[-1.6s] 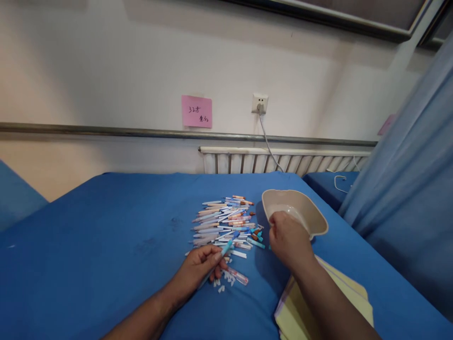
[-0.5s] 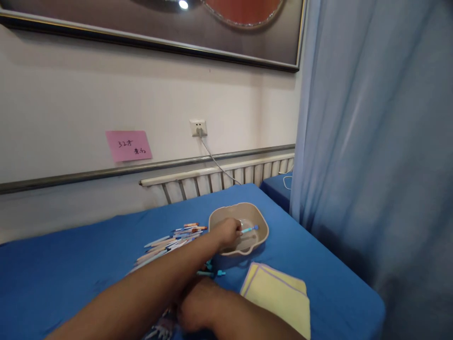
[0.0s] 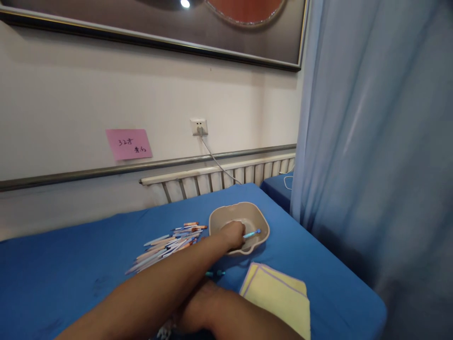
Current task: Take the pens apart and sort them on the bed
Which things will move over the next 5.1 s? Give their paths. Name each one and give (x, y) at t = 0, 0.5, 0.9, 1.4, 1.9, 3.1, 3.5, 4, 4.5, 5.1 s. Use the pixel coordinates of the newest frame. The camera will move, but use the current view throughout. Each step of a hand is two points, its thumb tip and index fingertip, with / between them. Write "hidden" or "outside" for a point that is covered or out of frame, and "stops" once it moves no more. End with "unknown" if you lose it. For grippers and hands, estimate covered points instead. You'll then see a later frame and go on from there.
light blue pen: (248, 235) (240, 238) stops
white pen refill: hidden hidden hidden hidden hidden hidden hidden hidden outside (134, 336)
left hand: (244, 242)/(243, 240) (168, 260)/(172, 258) (140, 287)/(145, 277) (228, 241)/(230, 233) (231, 231)/(232, 225) outside outside outside outside (135, 338)/outside
right hand: (166, 326)/(147, 315) (187, 288)/(177, 294) (177, 304)/(166, 312) (172, 304)/(164, 292) (174, 310)/(162, 301) (194, 288)/(184, 295) (195, 283)/(189, 287) (198, 268)/(197, 268) (204, 261)/(201, 261) (204, 279)/(197, 285)

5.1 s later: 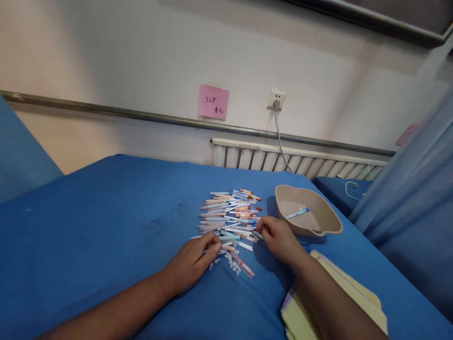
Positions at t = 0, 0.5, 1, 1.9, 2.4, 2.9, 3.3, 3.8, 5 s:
white pen refill: (219, 244) (222, 240) (245, 230) (245, 232) (246, 229) (246, 235) (244, 236) (242, 240) (228, 246)
peach pen barrel: (226, 248) (226, 248) (226, 248) (220, 250) (217, 244) (226, 253) (220, 263) (219, 266) (218, 253)
left hand: (222, 245)/(220, 253) (222, 246)/(228, 252) (220, 247)/(226, 241) (218, 252)/(218, 254) (217, 248)/(217, 248) (226, 260)/(227, 260) (224, 259)/(229, 262) (225, 262)/(229, 263) (221, 247)/(223, 256)
right hand: (265, 231)/(258, 232) (243, 244)/(238, 237) (258, 218)/(257, 227) (257, 219)/(256, 229) (261, 215)/(260, 225) (258, 218)/(253, 225) (260, 219)/(254, 224) (257, 223)/(253, 230) (238, 246)/(232, 247)

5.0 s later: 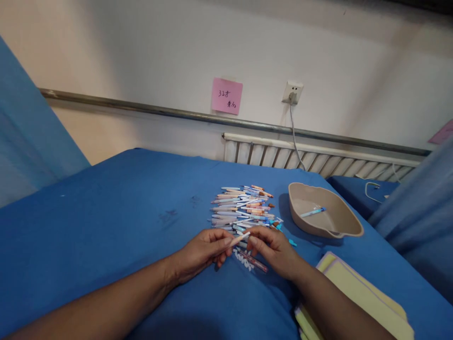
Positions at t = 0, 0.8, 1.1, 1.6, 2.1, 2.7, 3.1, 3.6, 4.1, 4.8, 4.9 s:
white pen refill: (240, 239) (224, 222) (226, 222) (229, 222) (228, 219) (240, 236) (265, 217) (262, 217) (256, 220) (253, 224) (252, 224)
peach pen barrel: (231, 245) (219, 227) (221, 226) (225, 225) (222, 224) (235, 239) (226, 224) (226, 229) (221, 226) stops
left hand: (234, 239)/(235, 248) (224, 221)/(225, 226) (225, 223)/(226, 228) (227, 223)/(226, 228) (224, 222)/(224, 226) (238, 236)/(239, 242) (231, 226)/(235, 226) (231, 231)/(231, 236) (229, 228)/(225, 234) stops
right hand: (251, 239)/(244, 240) (251, 246)/(243, 242) (251, 250)/(244, 247) (274, 214)/(269, 214) (262, 237)/(253, 234) (251, 229)/(244, 232) (282, 208)/(275, 216) (278, 208)/(274, 219) (271, 212)/(270, 219) (267, 215)/(267, 223) (266, 216)/(266, 224)

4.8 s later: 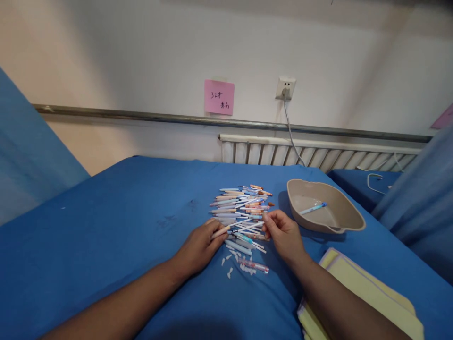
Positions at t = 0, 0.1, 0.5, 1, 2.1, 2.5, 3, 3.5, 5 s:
white pen refill: (251, 225) (250, 225) (245, 231) (243, 232) (243, 229) (240, 239) (238, 257) (237, 255) (220, 225)
peach pen barrel: (220, 232) (220, 233) (220, 233) (217, 234) (216, 236) (220, 244) (231, 260) (231, 259) (213, 241)
translucent pink pen top: (255, 265) (255, 265) (255, 265) (255, 265) (255, 265) (255, 265) hidden hidden (257, 252)
left hand: (227, 234)/(223, 240) (227, 234)/(224, 240) (227, 234)/(225, 241) (228, 236)/(230, 231) (222, 234)/(223, 242) (229, 246)/(232, 251) (239, 260)/(245, 270) (240, 259)/(243, 267) (222, 227)/(227, 230)
right hand: (264, 216)/(265, 224) (263, 216)/(265, 224) (255, 223)/(258, 229) (254, 226)/(255, 234) (257, 223)/(259, 230) (252, 231)/(249, 236) (243, 256)/(231, 248) (245, 244)/(238, 244) (259, 257)/(254, 253)

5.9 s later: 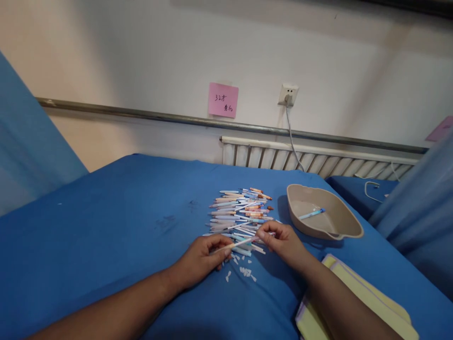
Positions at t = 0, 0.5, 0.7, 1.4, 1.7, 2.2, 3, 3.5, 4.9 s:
white pen refill: (239, 244) (238, 250) (237, 252) (236, 251) (237, 246) (230, 230) (224, 223) (226, 225) (229, 233)
peach pen barrel: (224, 248) (225, 254) (225, 255) (224, 254) (225, 251) (223, 236) (217, 230) (220, 231) (221, 238)
translucent pink pen top: (264, 236) (251, 245) (251, 247) (259, 244) (264, 237) (252, 257) (256, 266) stops
turquoise pen top: (244, 239) (244, 239) (244, 239) (244, 239) (244, 239) (244, 239) (244, 239) (244, 239) (255, 231)
left hand: (235, 251)/(237, 254) (236, 256)/(240, 258) (236, 258)/(240, 259) (235, 256)/(240, 257) (233, 253)/(240, 249) (227, 236)/(231, 232) (222, 228)/(226, 225) (226, 232)/(228, 228) (229, 239)/(232, 234)
right hand: (258, 233)/(258, 240) (248, 250)/(248, 248) (248, 250)/(249, 250) (253, 244)/(256, 248) (259, 237)/(261, 242) (251, 265)/(251, 261) (250, 247)/(240, 243) (255, 241)/(252, 238) (257, 229)/(254, 228)

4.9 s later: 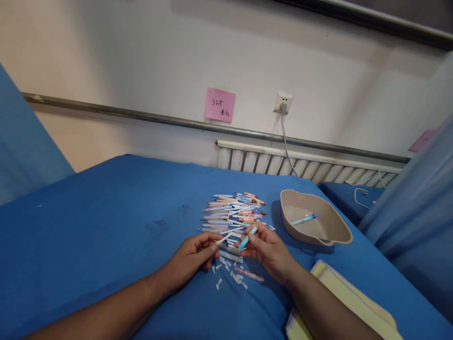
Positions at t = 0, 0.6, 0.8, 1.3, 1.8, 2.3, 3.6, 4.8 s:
white pen refill: (222, 240) (226, 248) (229, 251) hidden hidden hidden hidden hidden
peach pen barrel: (214, 245) (215, 253) (214, 257) (219, 266) (219, 270) (216, 270) (215, 254) (222, 263)
turquoise pen top: (248, 238) (253, 242) (251, 245) (240, 258) (238, 262) (237, 265) (243, 256) (241, 254)
left hand: (222, 246)/(225, 241) (224, 256)/(230, 253) (224, 259)/(232, 255) (229, 267)/(234, 269) (230, 272)/(235, 272) (229, 274)/(230, 262) (225, 254)/(225, 247) (228, 269)/(229, 269)
right hand: (251, 235)/(247, 234) (244, 243)/(246, 245) (242, 247)/(244, 248) (240, 264)/(237, 263) (237, 268)/(232, 267) (234, 273)/(230, 268) (240, 260)/(237, 260) (234, 263)/(234, 257)

